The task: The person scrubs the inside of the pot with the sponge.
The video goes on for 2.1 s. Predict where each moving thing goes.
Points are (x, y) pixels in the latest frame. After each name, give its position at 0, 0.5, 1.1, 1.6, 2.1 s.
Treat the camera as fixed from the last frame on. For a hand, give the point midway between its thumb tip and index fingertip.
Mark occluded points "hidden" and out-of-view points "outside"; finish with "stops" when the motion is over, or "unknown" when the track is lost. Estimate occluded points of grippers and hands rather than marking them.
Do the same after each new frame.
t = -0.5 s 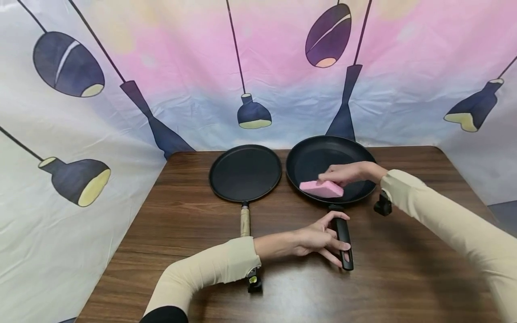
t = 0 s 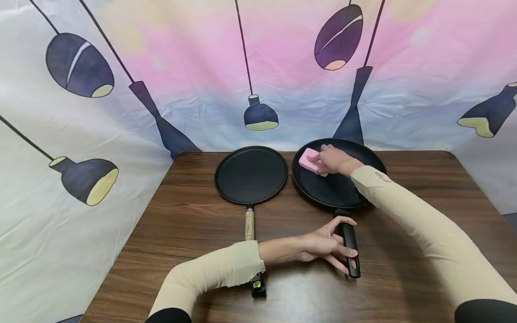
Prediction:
pink sponge: (312, 161) (342, 156) (348, 183) (334, 191) (355, 163)
right hand: (307, 165) (341, 162) (343, 188) (332, 194) (353, 169)

